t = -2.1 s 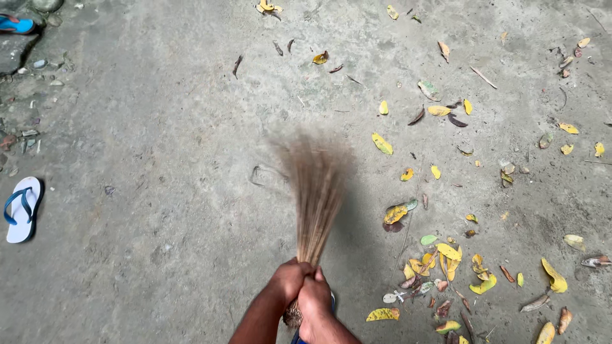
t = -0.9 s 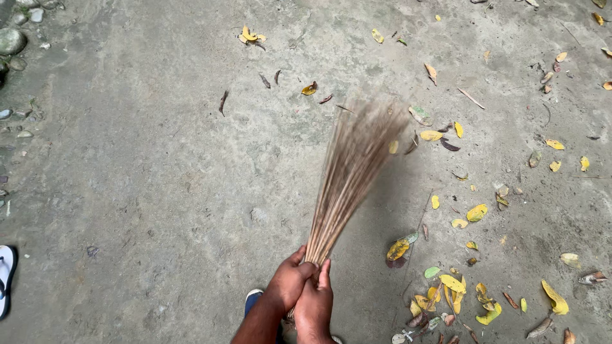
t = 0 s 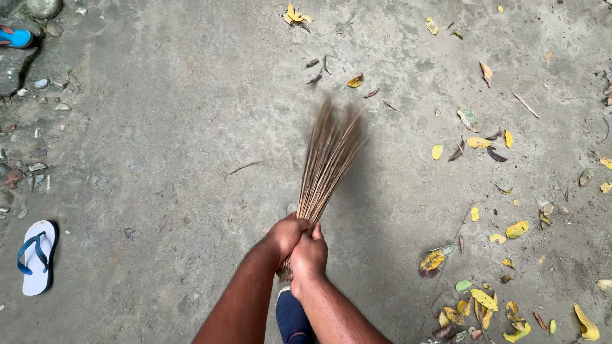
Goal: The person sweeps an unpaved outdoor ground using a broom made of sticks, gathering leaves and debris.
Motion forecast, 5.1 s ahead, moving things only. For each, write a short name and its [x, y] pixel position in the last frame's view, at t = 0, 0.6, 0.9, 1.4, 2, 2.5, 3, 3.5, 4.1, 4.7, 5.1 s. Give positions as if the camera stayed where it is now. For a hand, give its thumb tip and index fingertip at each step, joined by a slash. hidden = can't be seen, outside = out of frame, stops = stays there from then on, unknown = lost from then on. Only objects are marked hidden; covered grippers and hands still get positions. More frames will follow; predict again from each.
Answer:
stick broom: [321, 180] [231, 150] [308, 128] [277, 84] [323, 73] [164, 29] [294, 26] outside outside outside outside
left hand: [309, 223]/[311, 223] [258, 195]/[259, 191] [310, 176]/[312, 181] [287, 143]/[288, 136] [305, 117]/[307, 116] [206, 77]/[208, 80] [269, 67]/[277, 76] [262, 31]/[260, 41] [318, 12]/[318, 20] [315, 8]/[316, 22] outside
right hand: [306, 228]/[306, 220] [259, 200]/[266, 188] [305, 174]/[309, 174] [290, 150]/[300, 138] [301, 116]/[312, 121] [206, 77]/[213, 74] [264, 61]/[271, 70] [264, 23]/[272, 27] [317, 5]/[328, 17] [314, 5]/[311, 17] outside

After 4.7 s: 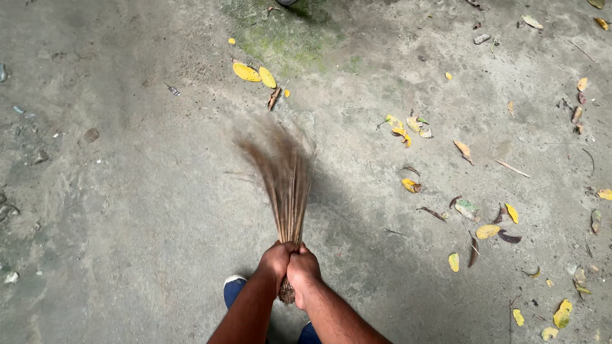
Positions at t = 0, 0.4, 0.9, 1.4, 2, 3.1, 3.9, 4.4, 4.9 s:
stick broom: [288, 201] [238, 135] [221, 168] [162, 101] [254, 94] [257, 33] [222, 58] [168, 26] [174, 11]
long yellow leaf: [246, 72] [246, 72] [246, 72] [246, 72] [308, 63] [364, 64] stops
oval yellow leaf: [268, 77] [268, 77] [268, 77] [268, 77] [355, 80] [424, 92] stops
curled brown leaf: [274, 97] [274, 97] [274, 97] outside [320, 16] stops
left hand: [295, 246]/[299, 248] [238, 204]/[242, 191] [210, 214]/[220, 219] [176, 158]/[185, 155] [224, 134]/[232, 134] [220, 81]/[228, 81] [184, 82]/[197, 93] [149, 69]/[156, 72] [186, 45]/[192, 54]
right hand: [294, 250]/[291, 246] [234, 212]/[253, 192] [207, 215]/[207, 216] [175, 167]/[192, 153] [218, 137]/[235, 140] [220, 94]/[241, 94] [196, 105]/[199, 105] [149, 73]/[162, 72] [179, 36]/[179, 41]

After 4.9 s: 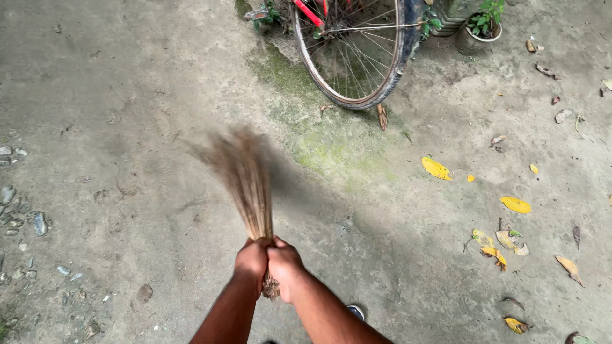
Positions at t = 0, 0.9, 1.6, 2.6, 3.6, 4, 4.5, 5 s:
stick broom: [251, 199] [393, 172] [399, 207] [488, 263] outside outside outside outside
long yellow leaf: [436, 168] [436, 168] [436, 168] [549, 238] [546, 231] stops
oval yellow leaf: [515, 204] [515, 204] [515, 204] [547, 263] [576, 265] stops
orange-brown leaf: [515, 325] [515, 325] [515, 325] [515, 325] [515, 325] outside outside outside
curled brown leaf: [382, 117] [458, 136] [576, 243] stops
left hand: [268, 240]/[271, 240] [394, 218]/[387, 215] [398, 265]/[388, 255] [435, 289]/[428, 281] outside outside outside outside
right hand: [266, 246]/[261, 240] [399, 223]/[396, 217] [399, 271]/[394, 264] [446, 296]/[428, 286] outside outside outside outside

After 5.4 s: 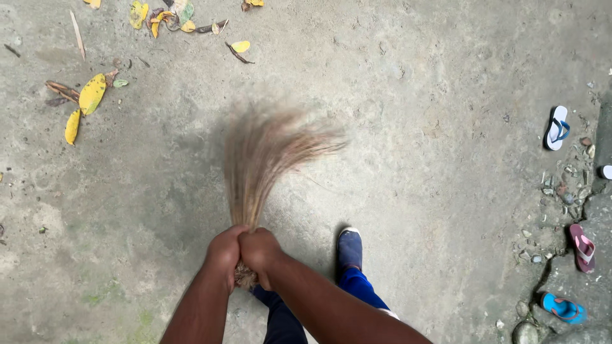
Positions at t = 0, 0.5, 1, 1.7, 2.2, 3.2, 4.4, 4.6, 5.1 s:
stick broom: [252, 182] [246, 108] [265, 110] [338, 72] [212, 4] outside outside outside outside
left hand: [246, 223]/[254, 233] [256, 187]/[243, 169] [270, 160]/[272, 164] [321, 121]/[310, 115] [259, 73]/[233, 80] outside outside outside outside
right hand: [242, 234]/[241, 237] [248, 201]/[268, 183] [258, 163]/[261, 165] [319, 131]/[330, 129] [249, 74]/[265, 72] outside outside outside outside

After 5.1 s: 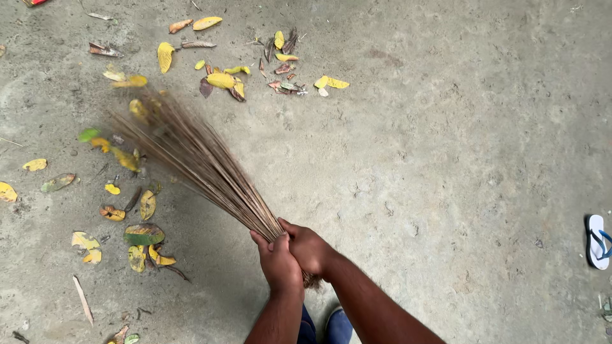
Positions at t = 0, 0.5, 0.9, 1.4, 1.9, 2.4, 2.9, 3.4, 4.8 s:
stick broom: [215, 180] [322, 153] [256, 115] [358, 102] [282, 65] [314, 68] [201, 40] [253, 44] outside
left hand: [284, 235]/[253, 235] [327, 198]/[307, 190] [315, 169]/[286, 171] [357, 141]/[337, 138] [331, 116]/[300, 121] [324, 103]/[306, 106] [255, 93]/[228, 98] [269, 74]/[254, 84] [316, 13]/[295, 14]
right hand: [273, 249]/[270, 233] [324, 205]/[332, 194] [308, 174]/[311, 158] [357, 147]/[361, 142] [323, 116]/[316, 121] [322, 108]/[329, 108] [245, 95]/[257, 89] [267, 81]/[274, 83] [315, 10]/[320, 12]

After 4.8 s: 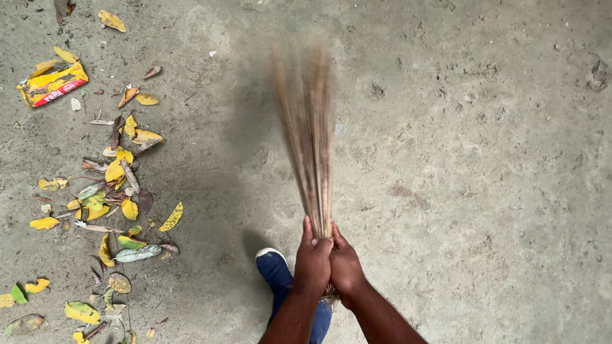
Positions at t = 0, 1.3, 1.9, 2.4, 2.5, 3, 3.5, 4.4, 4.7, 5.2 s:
stick broom: [313, 164] [234, 122] [240, 53] [162, 62] [156, 42] [158, 11] [81, 5] outside outside outside
yellow and red wrapper: [54, 84] [54, 84] [54, 84] [54, 84] [54, 84] [54, 84] [5, 63] outside stops
left hand: [327, 238]/[304, 216] [265, 161]/[247, 167] [273, 98]/[252, 105] [228, 77]/[209, 103] [225, 63]/[200, 87] [187, 27]/[184, 43] [157, 17]/[141, 47] outside/[153, 6] outside outside
right hand: [325, 245]/[333, 224] [268, 162]/[267, 155] [272, 95]/[277, 92] [228, 78]/[223, 75] [224, 67]/[219, 63] [188, 32]/[193, 44] [153, 22]/[156, 21] outside outside outside

